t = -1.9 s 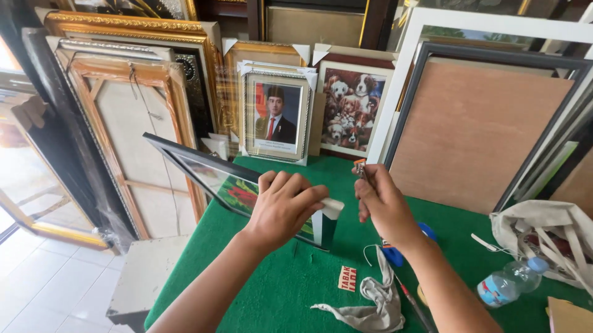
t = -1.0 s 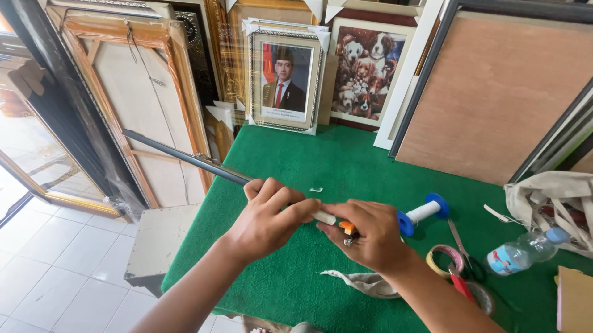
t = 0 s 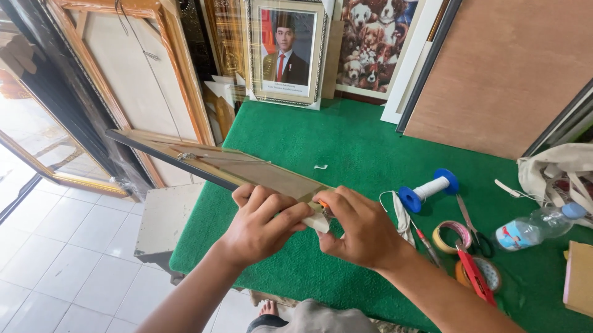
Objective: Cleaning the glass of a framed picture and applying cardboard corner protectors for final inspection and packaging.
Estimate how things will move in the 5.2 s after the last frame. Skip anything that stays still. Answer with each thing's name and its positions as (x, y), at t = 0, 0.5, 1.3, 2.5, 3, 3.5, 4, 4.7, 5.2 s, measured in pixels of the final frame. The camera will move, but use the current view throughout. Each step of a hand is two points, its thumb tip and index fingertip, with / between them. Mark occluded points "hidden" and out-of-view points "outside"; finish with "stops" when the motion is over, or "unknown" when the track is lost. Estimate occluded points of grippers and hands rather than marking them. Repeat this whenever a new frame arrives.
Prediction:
black-framed rose picture: (236, 171) (234, 173) (228, 172) (216, 165) (217, 160) (271, 136) (314, 105) (260, 135) (265, 134)
orange metal stapler: (326, 208) (334, 206) (319, 206) (309, 192) (308, 192) (380, 143) (436, 141) (371, 218) (423, 162)
cardboard corner protector: (317, 221) (318, 221) (317, 221) (317, 211) (317, 206) (353, 118) (450, 83) (154, 81) (151, 72)
cardboard corner protector: (363, 230) (363, 230) (363, 230) (363, 230) (363, 230) (363, 230) (363, 230) (365, 228) (399, 114)
left hand: (306, 227)/(307, 210) (307, 228)/(308, 211) (306, 225)/(307, 207) (307, 216)/(299, 191) (307, 212)/(307, 174) (284, 98)/(263, 61) (273, 27)/(238, 5) (342, 122)/(363, 79) (372, 60)/(358, 88)
right hand: (316, 229)/(313, 199) (316, 251)/(318, 202) (314, 225)/(308, 197) (310, 217)/(294, 185) (309, 209)/(308, 193) (352, 126)/(357, 118) (446, 94)/(456, 93) (367, 225)/(369, 215) (410, 118)/(406, 117)

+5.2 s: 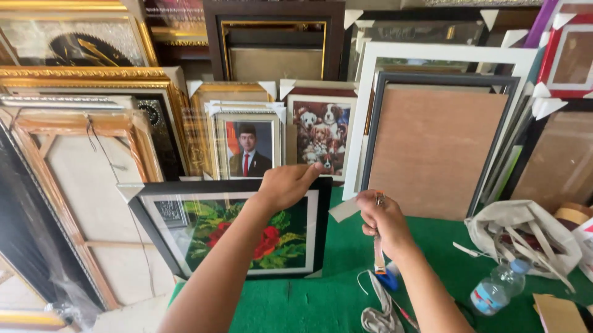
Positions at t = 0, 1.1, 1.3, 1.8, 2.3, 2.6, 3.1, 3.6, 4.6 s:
black-framed rose picture: (236, 231) (237, 225) (235, 224) (235, 223) (229, 235) (227, 250) (213, 306) (215, 327) outside
orange metal stapler: (379, 236) (347, 213) (343, 214) (328, 206) (354, 235) (373, 271) (348, 296) (346, 331) (336, 331)
cardboard corner protector: (129, 191) (135, 180) (136, 180) (138, 178) (122, 200) (109, 227) (78, 323) outside outside
cardboard corner protector: (344, 210) (320, 174) (322, 172) (320, 171) (325, 195) (333, 225) (342, 310) outside outside
left hand: (319, 162)/(313, 180) (321, 185)/(315, 170) (320, 181)/(315, 169) (322, 175)/(313, 174) (325, 200)/(325, 191) (328, 227)/(327, 216) (348, 315)/(334, 303) outside/(336, 330) outside
right hand: (359, 200)/(356, 200) (333, 183)/(334, 178) (333, 181)/(334, 175) (318, 198)/(333, 177) (325, 205)/(338, 199) (353, 214)/(340, 222) (344, 323)/(341, 285) outside/(344, 320) outside/(330, 322)

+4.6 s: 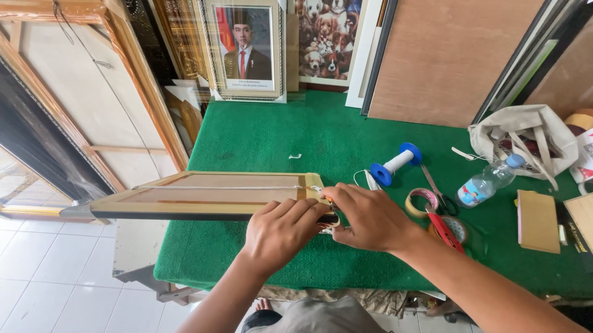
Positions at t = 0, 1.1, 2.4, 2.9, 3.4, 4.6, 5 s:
black-framed rose picture: (211, 196) (222, 130) (234, 119) (203, 139) (193, 147) (187, 147) (188, 145)
orange metal stapler: (330, 202) (363, 111) (369, 129) (326, 143) (304, 164) (300, 162) (298, 163)
cardboard corner protector: (77, 211) (81, 86) (113, 55) (72, 101) (66, 119) (65, 122) (66, 114)
cardboard corner protector: (328, 223) (325, 121) (334, 97) (307, 153) (301, 173) (299, 173) (295, 168)
left hand: (326, 217)/(322, 208) (322, 117)/(313, 116) (325, 97)/(324, 88) (303, 158)/(301, 145) (296, 176)/(294, 162) (293, 174)/(288, 163) (290, 172)/(284, 138)
right hand: (337, 223)/(324, 194) (334, 116)/(335, 116) (325, 104)/(327, 89) (326, 144)/(319, 146) (303, 181)/(292, 157) (296, 181)/(286, 157) (295, 174)/(282, 154)

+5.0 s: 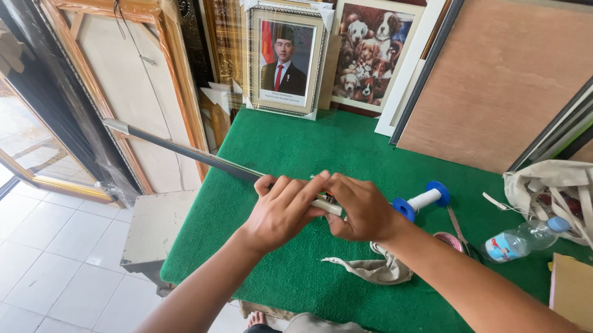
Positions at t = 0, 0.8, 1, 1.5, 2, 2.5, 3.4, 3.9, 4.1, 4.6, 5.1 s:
black-framed rose picture: (224, 167) (254, 148) (255, 137) (272, 135) (282, 180) (269, 164) (268, 157) (263, 135) (260, 132) (268, 145) (256, 146)
orange metal stapler: (329, 197) (362, 172) (357, 169) (346, 198) (350, 214) (383, 220) stops
cardboard corner protector: (116, 125) (134, 78) (148, 67) (214, 47) (241, 114) (238, 89) (235, 78) (238, 60) (234, 62) (238, 67) (226, 76)
cardboard corner protector: (329, 207) (345, 139) (353, 122) (358, 78) (340, 138) (331, 132) (318, 125) (313, 103) (313, 106) (315, 111) (320, 122)
grey cleaning cloth: (380, 268) (380, 268) (380, 268) (380, 268) (380, 268) (378, 263) (341, 173) (309, 114) (326, 132) (227, 119) (330, 151)
left hand: (324, 213)/(324, 176) (273, 116)/(264, 92) (177, 83)/(118, 70) (192, 105)/(206, 118) (225, 156)/(223, 160) (214, 139)/(221, 133) (213, 118)/(229, 121) (207, 92)/(234, 99) (208, 94)/(230, 99) (192, 103)/(222, 104) (211, 110)/(223, 118)
right hand: (326, 210)/(316, 187) (349, 145)/(353, 143) (353, 133)/(357, 131) (355, 143)/(356, 154) (347, 188)/(358, 192) (378, 238)/(390, 229) (309, 169)/(318, 165) (288, 102)/(298, 98) (306, 117)/(311, 112) (197, 134)/(202, 116) (309, 149)/(318, 145)

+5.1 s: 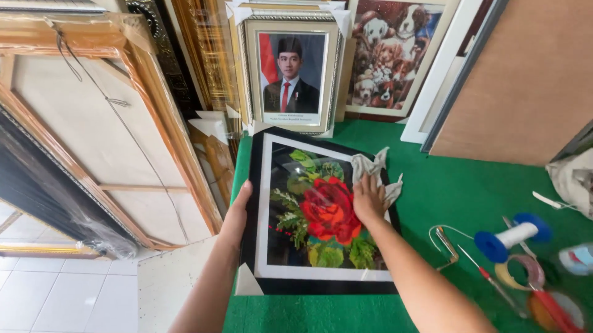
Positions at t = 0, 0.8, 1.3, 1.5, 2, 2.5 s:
black-framed rose picture: (320, 215) (327, 232) (328, 235) (322, 224) (314, 118) (308, 73)
cardboard corner protector: (259, 127) (255, 160) (251, 157) (243, 130) (220, 19) outside
cardboard corner protector: (384, 160) (389, 174) (396, 172) (407, 151) (411, 21) (401, 2)
grey cleaning cloth: (375, 178) (416, 235) (472, 243) (472, 243) hidden hidden
left hand: (254, 181)/(262, 180) (254, 214)/(260, 224) (243, 215)/(249, 234) (230, 199)/(242, 218) (218, 95)/(228, 113) (222, 58)/(224, 74)
right hand: (355, 183)/(361, 174) (415, 257)/(416, 239) (410, 215)/(411, 222) (408, 200)/(403, 211) (423, 84)/(401, 97) (405, 44)/(394, 63)

